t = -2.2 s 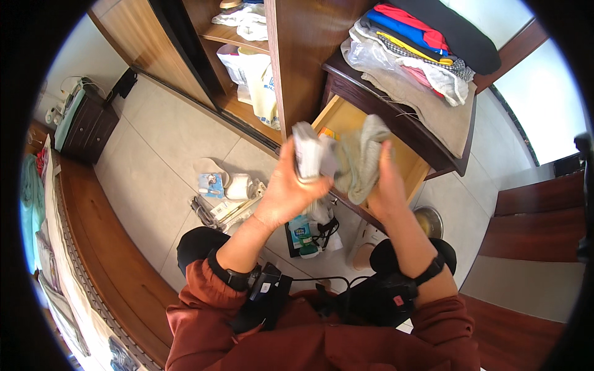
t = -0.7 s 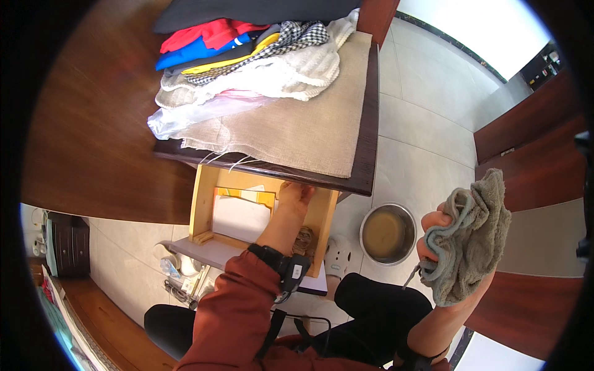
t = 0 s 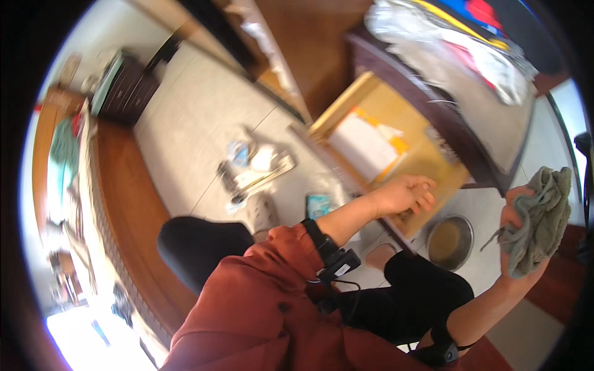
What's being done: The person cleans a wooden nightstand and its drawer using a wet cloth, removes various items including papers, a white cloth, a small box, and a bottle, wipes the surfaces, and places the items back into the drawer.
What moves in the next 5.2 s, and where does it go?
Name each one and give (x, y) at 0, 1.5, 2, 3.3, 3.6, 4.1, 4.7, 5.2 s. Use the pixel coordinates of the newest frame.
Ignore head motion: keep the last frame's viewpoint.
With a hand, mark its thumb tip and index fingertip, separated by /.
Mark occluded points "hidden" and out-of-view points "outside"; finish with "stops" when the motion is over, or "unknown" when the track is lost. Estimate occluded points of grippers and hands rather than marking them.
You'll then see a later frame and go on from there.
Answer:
grey-green cleaning cloth: (538, 221) (378, 165) (317, 173) (456, 166) (459, 159) (546, 217) (543, 258) (539, 255)
white bundle in a tied plastic bag: (264, 157) (261, 157) (270, 99) (374, 139) (319, 128) (366, 154) (389, 112) (398, 124)
left hand: (424, 187)/(431, 189) (262, 176)/(269, 159) (252, 117)/(282, 103) (325, 185)/(289, 114) (301, 156)/(279, 113) (347, 152)/(340, 129) (382, 90)/(371, 89) (383, 97)/(369, 92)
right hand: (558, 212)/(546, 178) (403, 132)/(378, 120) (314, 177)/(326, 139) (470, 144)/(476, 122) (476, 130)/(461, 118) (566, 213)/(556, 189) (563, 253)/(558, 216) (558, 246)/(551, 209)

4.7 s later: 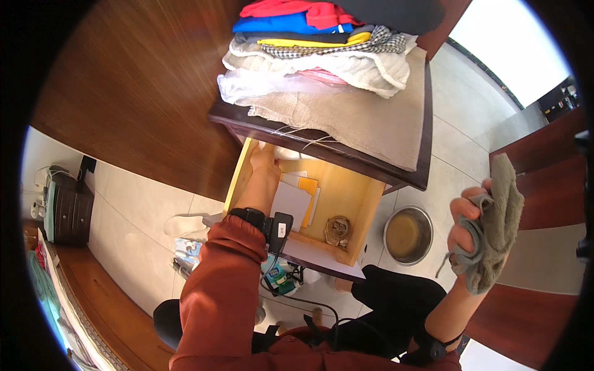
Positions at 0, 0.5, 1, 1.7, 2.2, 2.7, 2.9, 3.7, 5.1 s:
grey-green cleaning cloth: (492, 227) (485, 226) (465, 215) (335, 231) (311, 240) (248, 313) (228, 271) (275, 237) (441, 205)
white bundle in a tied plastic bag: (290, 153) (303, 160) (284, 154) stops
stack of white insoles: (188, 224) (188, 224) (188, 224) (190, 224) (171, 221) (165, 285) (235, 280) (257, 280) (292, 219)
left hand: (274, 136)/(267, 139) (279, 142)/(266, 142) (276, 162)/(282, 157) (205, 224)/(205, 236) (178, 225)/(177, 224) (208, 327)/(190, 284) (248, 312)/(229, 259) (253, 320)/(250, 277) (285, 213)/(284, 186)
right hand: (515, 208)/(492, 179) (506, 203)/(480, 176) (483, 186)/(455, 166) (328, 207)/(335, 196) (301, 223)/(309, 205) (243, 322)/(222, 242) (207, 273)/(237, 189) (268, 210)/(270, 192) (478, 178)/(455, 157)

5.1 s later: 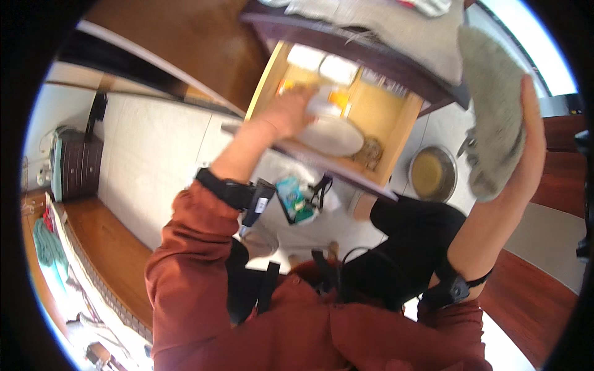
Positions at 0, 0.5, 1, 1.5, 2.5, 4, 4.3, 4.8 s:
grey-green cleaning cloth: (492, 111) (439, 92) (494, 134) (473, 123) (281, 238) (494, 158) (480, 147) (472, 131)
stack of white insoles: (320, 133) (306, 127) stops
white mesh bag with black cord: (319, 188) (319, 188) (328, 200) (321, 182) (199, 163) (364, 90) (368, 83) (372, 75)
left hand: (314, 124)/(315, 97) (286, 195)/(284, 194) (329, 172)/(332, 164) (307, 187)/(307, 173) (192, 170)/(204, 155) (366, 84)/(371, 83) (373, 90)/(376, 88) (226, 153)/(231, 149)
right hand: (527, 84)/(502, 71) (451, 46)/(438, 51) (490, 113)/(504, 91) (469, 105)/(477, 73) (271, 226)/(266, 214) (513, 131)/(490, 110) (502, 107)/(477, 90) (474, 114)/(455, 93)

